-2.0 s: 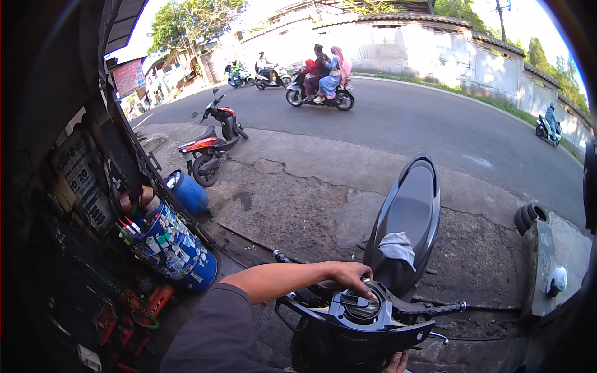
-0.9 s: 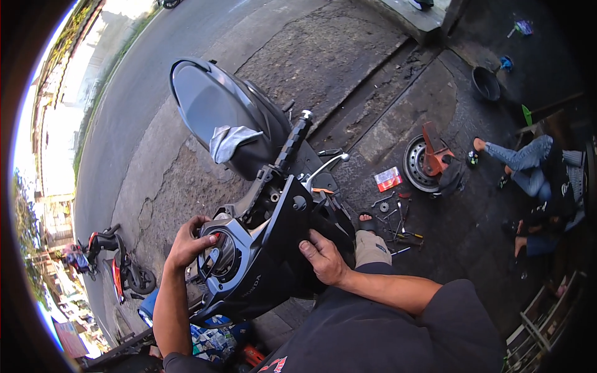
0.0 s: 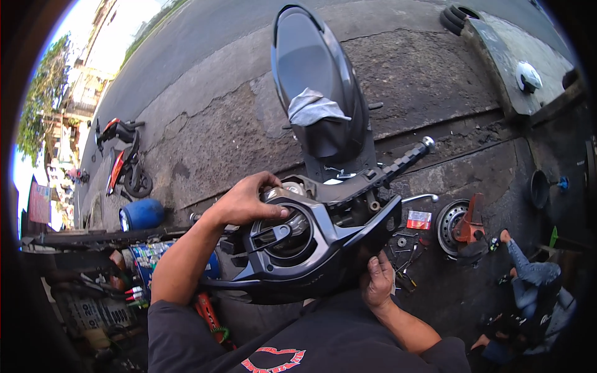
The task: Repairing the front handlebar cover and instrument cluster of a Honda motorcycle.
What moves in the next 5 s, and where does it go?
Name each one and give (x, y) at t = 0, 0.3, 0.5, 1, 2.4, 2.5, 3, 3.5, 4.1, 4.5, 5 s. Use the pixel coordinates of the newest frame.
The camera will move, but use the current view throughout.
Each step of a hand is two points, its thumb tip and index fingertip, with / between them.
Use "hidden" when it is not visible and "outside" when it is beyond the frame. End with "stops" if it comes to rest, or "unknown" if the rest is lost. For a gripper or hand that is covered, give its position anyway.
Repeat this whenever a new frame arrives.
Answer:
black Honda front handlebar cover: (308, 266) (314, 272) (337, 272) (354, 260) (339, 234) (339, 229) (334, 216) (328, 231) (306, 243) (308, 238) (297, 248)
left hand: (286, 213)/(279, 188) (292, 211)/(286, 182) (236, 211)/(238, 188) (269, 255)/(280, 251) (280, 243)/(285, 235) (283, 238)/(285, 230) (280, 232)/(281, 226) (271, 246)/(280, 235) (241, 266)/(241, 254) (227, 256)/(224, 245) (271, 255)/(244, 225)
right hand: (372, 258)/(365, 241) (385, 255)/(378, 237) (394, 254)/(382, 252) (416, 250)/(403, 237) (408, 236)/(395, 226) (408, 231)/(397, 220) (407, 227)/(397, 218) (355, 282)/(363, 288) (297, 328)/(307, 320) (277, 314)/(287, 306) (357, 205)/(367, 200)

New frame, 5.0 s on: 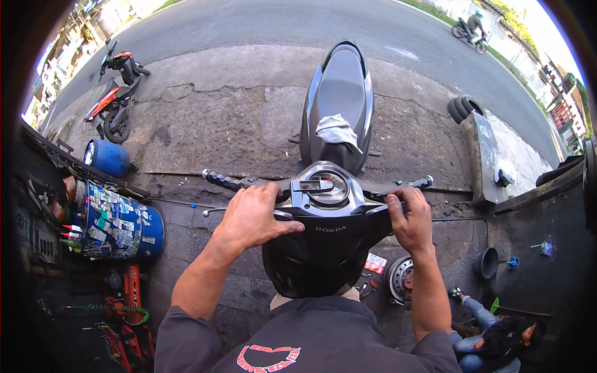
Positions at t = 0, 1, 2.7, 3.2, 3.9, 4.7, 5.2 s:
black Honda front handlebar cover: (328, 222) (325, 218) (310, 225) (303, 215) (315, 212) (317, 223) (325, 215)
left hand: (298, 225)/(275, 192) (314, 193)/(278, 192) (307, 178)/(312, 166) (304, 172)/(308, 162) (309, 173)/(316, 162) (317, 173)/(316, 159) (228, 195)/(222, 193)
right hand: (392, 196)/(394, 197) (359, 184)/(370, 196) (319, 272)/(317, 266) (286, 277)/(301, 272) (387, 213)/(396, 207) (398, 207)/(401, 201) (363, 247)/(365, 250)

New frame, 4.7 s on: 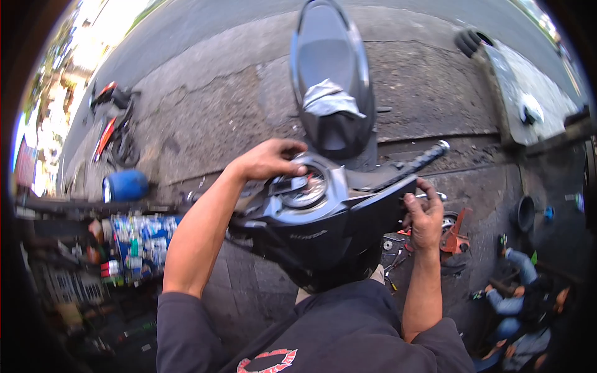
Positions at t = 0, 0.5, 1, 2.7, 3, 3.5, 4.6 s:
black Honda front handlebar cover: (315, 226) (315, 225) (317, 225) (340, 171) (336, 166) (426, 176) (423, 164)
left hand: (304, 171)/(304, 149) (215, 217)/(212, 215) (240, 220)/(243, 226) (279, 221)/(291, 204) (281, 225)/(292, 211) (297, 226)/(301, 211) (290, 227)/(290, 211)
right hand: (408, 195)/(415, 181) (360, 260)/(364, 262) (270, 286)/(283, 278) (266, 285)/(273, 286) (261, 273)/(283, 276) (364, 248)/(360, 227) (378, 240)/(372, 227)

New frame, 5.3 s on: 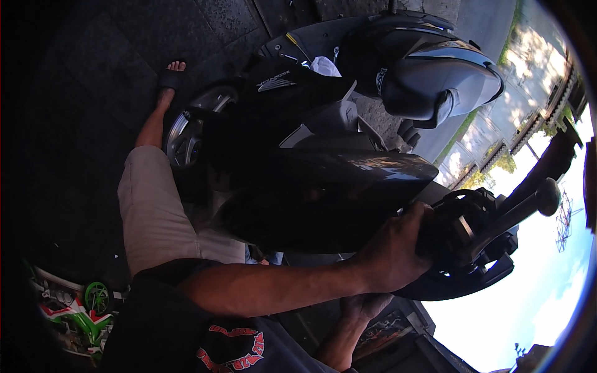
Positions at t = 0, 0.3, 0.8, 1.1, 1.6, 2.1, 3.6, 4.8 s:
black Honda front handlebar cover: (455, 278) (456, 281) (450, 285) (451, 286) (448, 278) (416, 258) (424, 276) (424, 276)
left hand: (434, 255)/(431, 214) (430, 258)/(427, 216) (431, 257)/(433, 222) (433, 253)/(436, 222) (404, 291)/(395, 259) (399, 291)/(392, 261) unknown
right hand: (398, 275)/(385, 255) (396, 281)/(385, 262) (395, 280)/(383, 258) (396, 279)/(383, 257) (387, 281)/(371, 262) (366, 278)/(358, 258) (255, 214)/(250, 208) (399, 184)/(407, 179)

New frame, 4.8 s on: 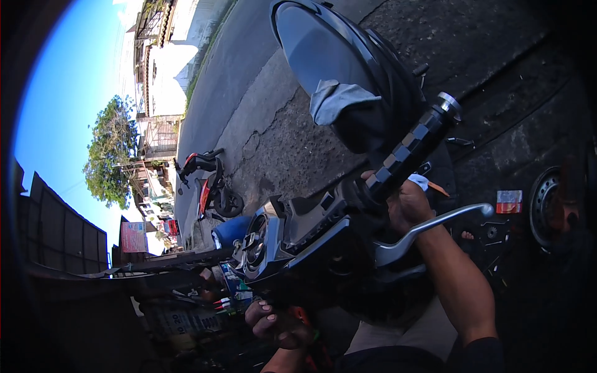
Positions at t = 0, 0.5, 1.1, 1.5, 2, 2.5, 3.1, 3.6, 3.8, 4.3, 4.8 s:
black Honda front handlebar cover: (294, 270) (263, 281) (299, 279) (281, 278) (291, 278) (332, 305) (294, 285) (289, 275) (291, 276) (301, 297) (304, 299)
left hand: (285, 350)/(282, 331) (262, 301)/(249, 282) (335, 284)/(338, 179) (332, 284)/(369, 192) (324, 261)/(375, 197) (311, 199)/(335, 194) (287, 243)/(282, 212) (291, 237)/(285, 207) (292, 237)/(285, 209) (302, 269)/(325, 192) (313, 276)/(359, 188)
right hand: (387, 170)/(368, 173) (345, 136)/(317, 163) (387, 261)/(416, 239) (361, 262)/(394, 243) (370, 270)/(418, 245) (382, 283)/(445, 253) (378, 284)/(443, 262) (372, 279)/(435, 252) (372, 274)/(424, 250) (369, 271)/(431, 241) (376, 276)/(433, 241)

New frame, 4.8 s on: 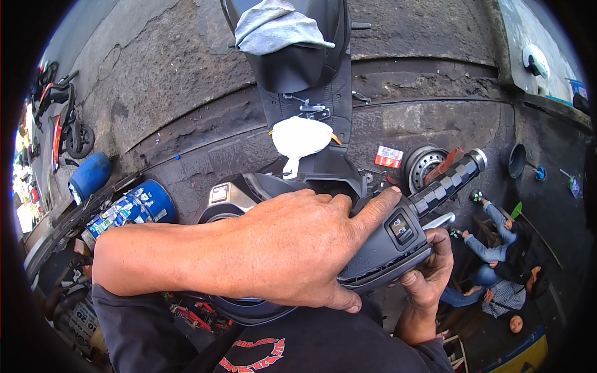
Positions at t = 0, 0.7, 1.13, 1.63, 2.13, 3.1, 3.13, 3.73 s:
black Honda front handlebar cover: (294, 298) (292, 297) (291, 299) (282, 293) (285, 290) (310, 287) (308, 287) (316, 282)
left hand: (347, 289)/(376, 188) (350, 291)/(362, 192) (359, 298)/(354, 195) (362, 292)/(361, 188) (378, 285)/(400, 189) (371, 300)/(401, 222) (372, 298)/(402, 221) (370, 293)/(402, 235)
right hand: (407, 273)/(424, 236) (408, 271)/(423, 232) (408, 274)/(423, 234) (404, 272)/(418, 233) (407, 261)/(425, 232) (380, 289)/(385, 267) (379, 288)/(384, 267) (373, 286)/(383, 266)

